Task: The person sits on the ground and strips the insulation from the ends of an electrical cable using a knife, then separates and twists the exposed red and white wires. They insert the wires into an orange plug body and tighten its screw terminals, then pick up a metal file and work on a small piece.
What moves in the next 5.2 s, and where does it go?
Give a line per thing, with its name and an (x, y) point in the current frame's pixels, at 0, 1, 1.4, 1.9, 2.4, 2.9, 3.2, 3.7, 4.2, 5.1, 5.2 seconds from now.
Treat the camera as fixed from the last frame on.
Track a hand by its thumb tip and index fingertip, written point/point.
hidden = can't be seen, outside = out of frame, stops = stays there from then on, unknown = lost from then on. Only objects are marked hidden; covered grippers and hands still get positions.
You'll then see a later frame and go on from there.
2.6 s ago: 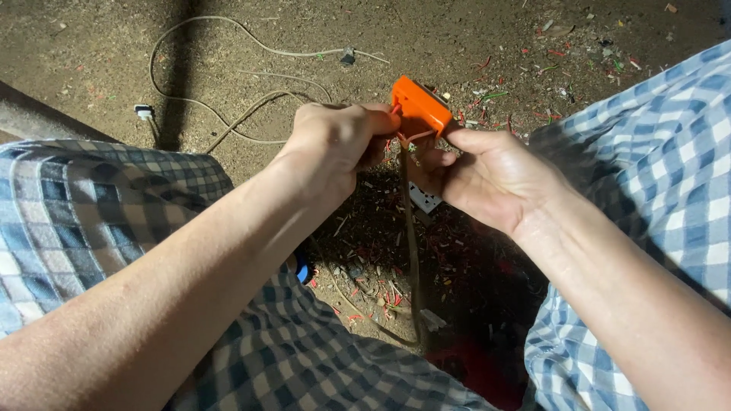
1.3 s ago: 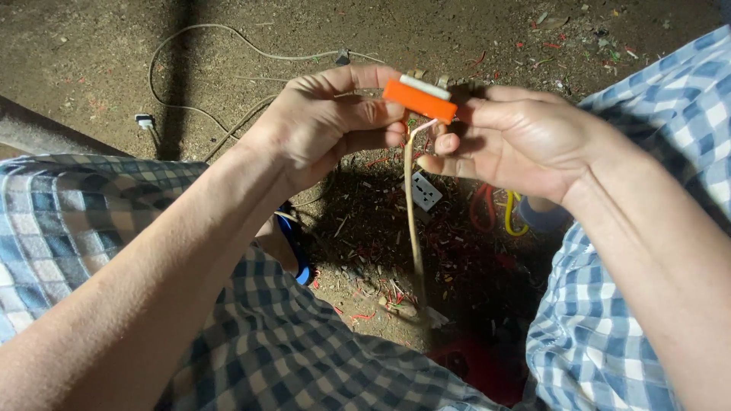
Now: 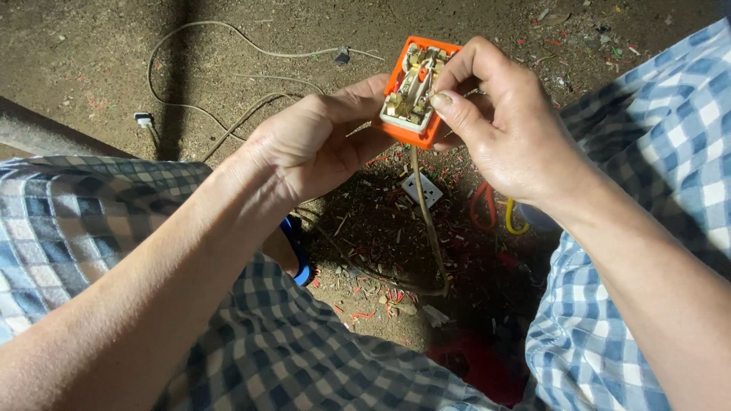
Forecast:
orange socket body with brass terminals: (417, 91) (403, 96) (410, 102) (412, 110) (421, 109) (435, 86) (432, 85) (442, 72) (444, 71) (433, 74) (434, 75)
beige cable with red and white wires: (424, 205) (414, 210) (424, 211) (428, 213) (444, 214) (450, 210) (449, 207) (450, 196) (450, 194) (446, 198) (445, 198)
left hand: (374, 103)/(404, 85) (381, 79)/(381, 90) (384, 92)/(388, 96) (383, 105)/(388, 105) (392, 105)/(396, 108) (401, 77)/(417, 93) (398, 86)/(416, 93) (399, 78)/(426, 80) (398, 81)/(418, 78) (386, 77)/(402, 76) (387, 77)/(403, 78)
right hand: (435, 106)/(444, 98) (422, 115)/(427, 109) (429, 118)/(434, 114) (435, 112)/(437, 111) (444, 109)/(444, 104) (464, 83)/(467, 79) (463, 84)/(464, 80) (473, 74)/(479, 65) (472, 79)/(477, 72) (456, 90)/(463, 82) (454, 89)/(461, 82)

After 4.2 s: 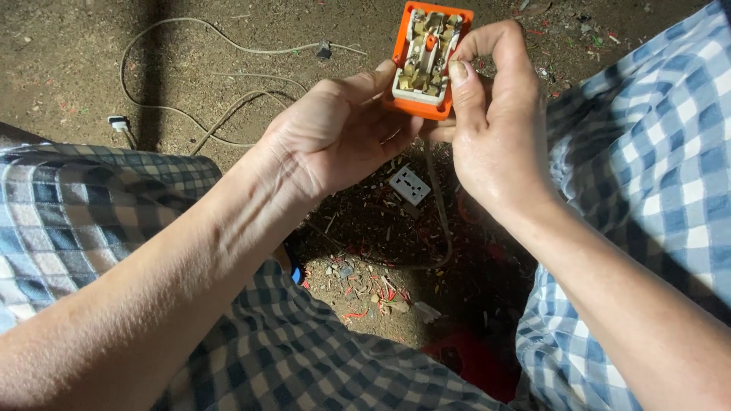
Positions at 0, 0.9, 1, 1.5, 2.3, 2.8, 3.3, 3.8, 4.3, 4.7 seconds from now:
orange socket body with brass terminals: (428, 59) (417, 62) (418, 63) (413, 65) (415, 72) (410, 84) (410, 92) (397, 107) (397, 111) (398, 118)
beige cable with red and white wires: (436, 186) (432, 190) (431, 190) (429, 191) (427, 202) (415, 205) (411, 206) (401, 214) (402, 216) (402, 220)
left hand: (381, 70)/(402, 68) (370, 66)/(386, 66) (370, 67)/(387, 69) (365, 70)/(381, 77) (387, 77)/(400, 79) (378, 82)/(390, 86) (381, 88)/(390, 89) (373, 98)/(380, 100) (375, 103)/(383, 108) (377, 107)/(385, 113)
right hand: (456, 67)/(461, 59) (440, 78)/(448, 69) (438, 77)/(446, 69) (436, 83)/(445, 69) (448, 77)/(447, 72) (442, 91)/(437, 87) (443, 95)/(442, 92) (436, 107)/(436, 84) (430, 120)/(422, 109) (433, 123)/(427, 114)

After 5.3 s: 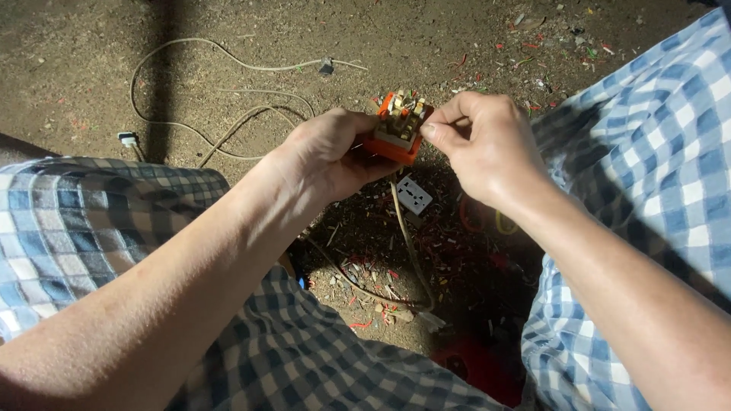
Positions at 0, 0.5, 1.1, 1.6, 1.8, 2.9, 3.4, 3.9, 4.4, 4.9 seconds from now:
right hand: (434, 132)/(437, 133) (434, 131)/(438, 149) (443, 131)/(438, 136) (447, 126)/(446, 138) (437, 137)/(430, 134) (440, 139)/(438, 144) (442, 139)/(443, 143) (431, 125)/(425, 111) (417, 127)/(413, 118) (422, 123)/(426, 124)

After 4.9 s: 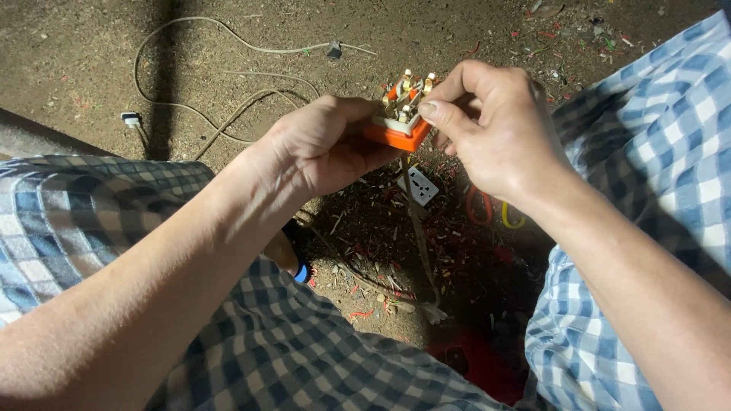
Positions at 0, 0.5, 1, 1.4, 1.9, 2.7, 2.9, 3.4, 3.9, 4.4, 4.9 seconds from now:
orange socket body with brass terminals: (405, 113) (410, 105) (411, 107) (410, 100) (409, 83) (400, 71) (399, 80) (398, 86) (392, 90) (382, 82) (373, 73)
beige cable with red and white wires: (413, 217) (426, 212) (427, 212) (424, 210) (421, 205) (400, 180) (407, 184) (410, 187) (412, 187) (416, 185) (418, 182)
left hand: (375, 104)/(385, 112) (380, 104)/(394, 112) (375, 102)/(394, 110) (371, 93)/(406, 115) (366, 81)/(389, 102) (358, 65)/(388, 85) (356, 70)/(384, 88) (353, 75)/(384, 86) (342, 77)/(386, 89) (334, 73)/(387, 83) (328, 68)/(388, 73)
right hand: (427, 112)/(431, 112) (436, 96)/(440, 99) (436, 100)/(440, 101) (436, 97)/(440, 98) (436, 89)/(438, 90) (431, 85)/(428, 75) (428, 87)/(425, 72) (421, 85)/(420, 81) (414, 82)/(410, 79) (392, 80)/(396, 76) (388, 76)/(393, 70)

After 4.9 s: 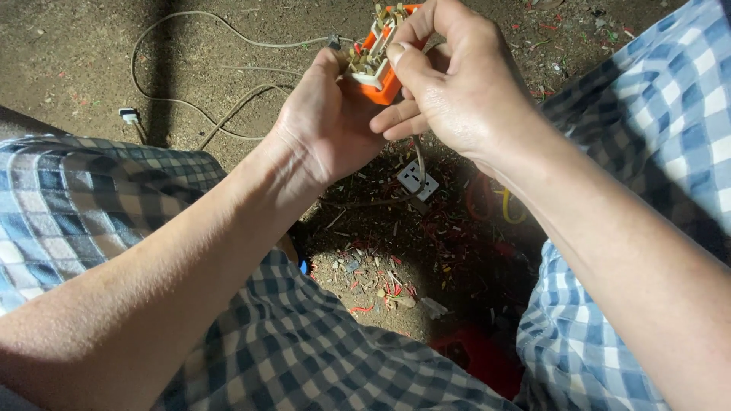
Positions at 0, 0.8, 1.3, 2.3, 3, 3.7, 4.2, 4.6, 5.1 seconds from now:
orange socket body with brass terminals: (378, 55) (374, 48) (400, 65) (428, 42) (428, 67) (551, 26) (431, 189) (431, 213) (413, 228)
beige cable with red and white wires: (421, 168) (426, 158) (420, 175) (427, 168) (423, 177) (402, 191) (360, 158) (356, 152) (356, 153)
left hand: (332, 52)/(393, 57) (334, 48)/(384, 48) (355, 60)/(371, 74) (371, 40)/(430, 45) (413, 92)/(424, 90) (393, 91)/(399, 104) (321, 43)/(338, 45) (337, 64)/(353, 69) (337, 63)/(351, 73)
right hand: (394, 56)/(399, 50) (390, 59)/(395, 33) (419, 67)/(418, 60) (472, 44)/(461, 36) (457, 71)/(461, 55) (571, 44)/(548, 47) (450, 190)/(446, 190) (444, 208)/(453, 193) (442, 234)/(441, 231)

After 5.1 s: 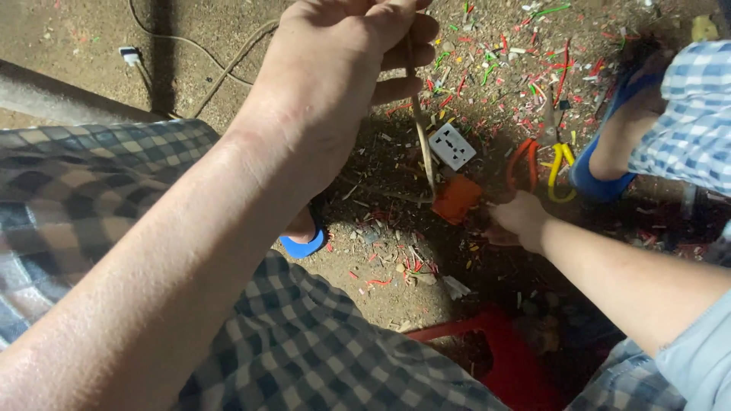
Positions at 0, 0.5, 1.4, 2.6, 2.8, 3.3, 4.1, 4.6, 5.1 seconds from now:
beige cable with red and white wires: (421, 137) (452, 134) (480, 139) (497, 160) (491, 144) (497, 148) (487, 154) (482, 156) (486, 166)
left hand: outside/(426, 11) outside (491, 22)/(477, 39) (505, 3)/(502, 3) outside/(514, 12) outside/(525, 0) outside/(505, 16) (481, 9)/(474, 50) (488, 31)/(493, 62)
right hand: (490, 210)/(488, 205) (476, 28)/(463, 28) (533, 26)/(511, 11) (536, 15)/(511, 5) (538, 7)/outside (541, 9)/outside (522, 28)/(508, 13) (526, 56)/(502, 29) (522, 60)/(501, 38)

